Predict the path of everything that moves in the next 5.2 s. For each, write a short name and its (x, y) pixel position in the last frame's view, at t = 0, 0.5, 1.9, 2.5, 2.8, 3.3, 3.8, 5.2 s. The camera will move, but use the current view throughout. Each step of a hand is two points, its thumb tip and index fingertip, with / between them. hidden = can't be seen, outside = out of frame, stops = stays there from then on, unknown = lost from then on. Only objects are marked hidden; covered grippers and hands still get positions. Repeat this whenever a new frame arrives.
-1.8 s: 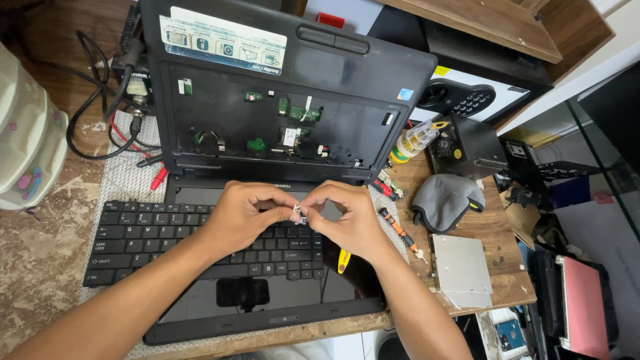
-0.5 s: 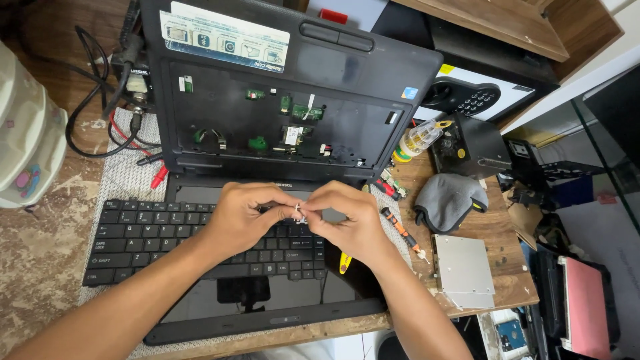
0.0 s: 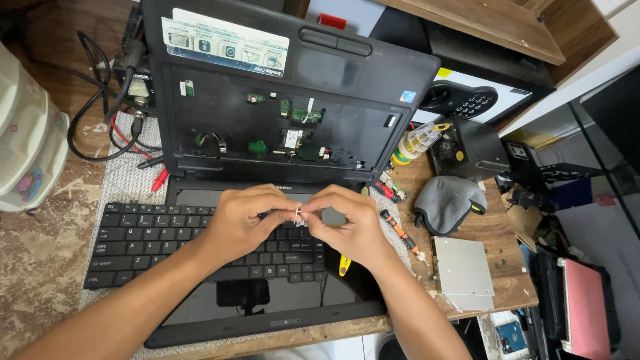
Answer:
small white plastic key hinge clip: (298, 211) (301, 214) (305, 209) (300, 204) (303, 199) stops
left hand: (297, 212)/(303, 208) (299, 215)/(308, 213) (299, 210)/(312, 203) (298, 203)/(300, 196) (300, 205)/(303, 199) (299, 207)/(303, 201) (299, 206)/(302, 198) (298, 201)/(303, 195)
right hand: (305, 214)/(302, 210) (307, 216)/(302, 216) (308, 211)/(308, 210) (307, 209)/(301, 205) (309, 204)/(305, 203) (305, 202)/(302, 197) stops

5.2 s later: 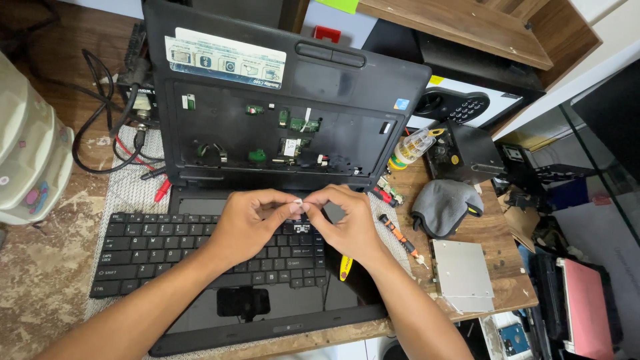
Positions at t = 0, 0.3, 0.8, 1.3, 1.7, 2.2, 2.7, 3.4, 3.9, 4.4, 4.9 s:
small white plastic key hinge clip: (299, 202) (300, 205) (304, 208) (303, 212) (300, 217) (302, 222) (302, 229) stops
left hand: (298, 207)/(302, 201) (296, 209)/(305, 200) (297, 212)/(303, 204) (298, 214)/(302, 211) (294, 220)/(295, 222) (291, 222)/(295, 219) (292, 231)/(293, 228) (294, 230)/(296, 227) stops
right hand: (304, 206)/(301, 203) (305, 208)/(301, 208) (308, 211)/(303, 213) (308, 213)/(304, 214) (303, 212)/(298, 210) (309, 222)/(303, 219) (308, 232)/(301, 230) (310, 231)/(305, 228) (314, 225)/(309, 221) (313, 230)/(306, 223) (312, 232)/(306, 226)

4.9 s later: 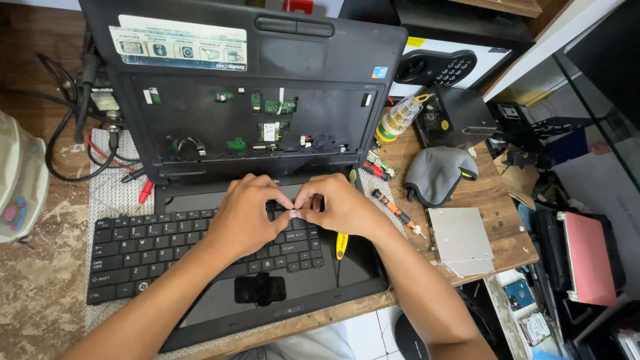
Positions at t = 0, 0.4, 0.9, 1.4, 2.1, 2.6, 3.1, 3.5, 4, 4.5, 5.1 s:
right hand: (302, 215)/(295, 210) (304, 211)/(298, 208) (302, 214)/(299, 212) (302, 217)/(299, 213) (303, 214)/(299, 212) (300, 216)/(298, 212) (301, 219)/(297, 212) (302, 217)/(299, 212) (301, 216)/(301, 210) (306, 211)/(307, 204) (305, 212)/(305, 205)

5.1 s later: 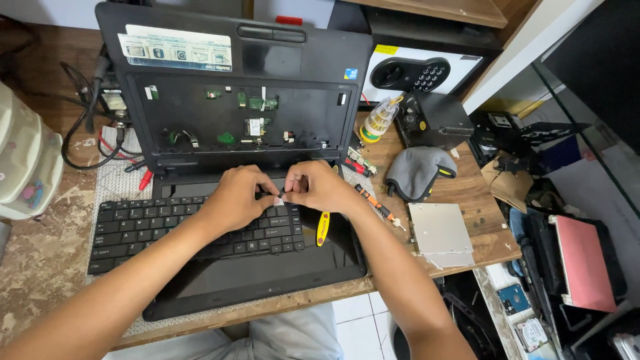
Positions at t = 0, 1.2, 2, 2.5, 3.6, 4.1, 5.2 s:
small white plastic key hinge clip: (279, 201) (279, 203) (277, 205) (278, 204) (276, 205) (274, 189) (273, 184)
left hand: (271, 199)/(276, 196) (272, 203)/(277, 196) (270, 203)/(276, 200) (269, 205)/(270, 204) (266, 208)/(267, 209) (266, 193)/(270, 191) (264, 184)/(263, 191)
right hand: (287, 199)/(287, 193) (287, 203)/(284, 199) (288, 207)/(285, 203) (286, 205)/(282, 203) (283, 208)/(281, 204) (281, 189)/(276, 188) (280, 185)/(278, 171)

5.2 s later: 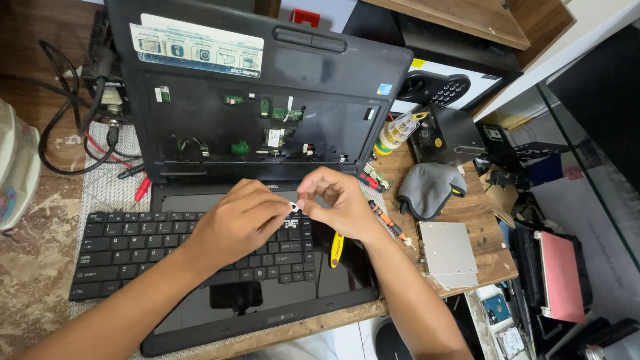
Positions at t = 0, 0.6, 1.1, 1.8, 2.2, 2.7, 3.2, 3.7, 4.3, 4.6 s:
small white plastic key hinge clip: (294, 207) (293, 208) (293, 215) (289, 226) stops
left hand: (286, 209)/(286, 217) (288, 215)/(291, 205) (277, 212)/(285, 208) (278, 228)/(282, 221) (281, 228)/(282, 223) stops
right hand: (299, 206)/(298, 191) (297, 205)/(293, 200) (297, 215)/(293, 213) (295, 228)/(290, 230) (296, 230)/(293, 231) (300, 229)/(297, 231) (298, 228)/(294, 229) (299, 227)/(295, 228) (302, 222)/(301, 223) (301, 224)/(301, 226)

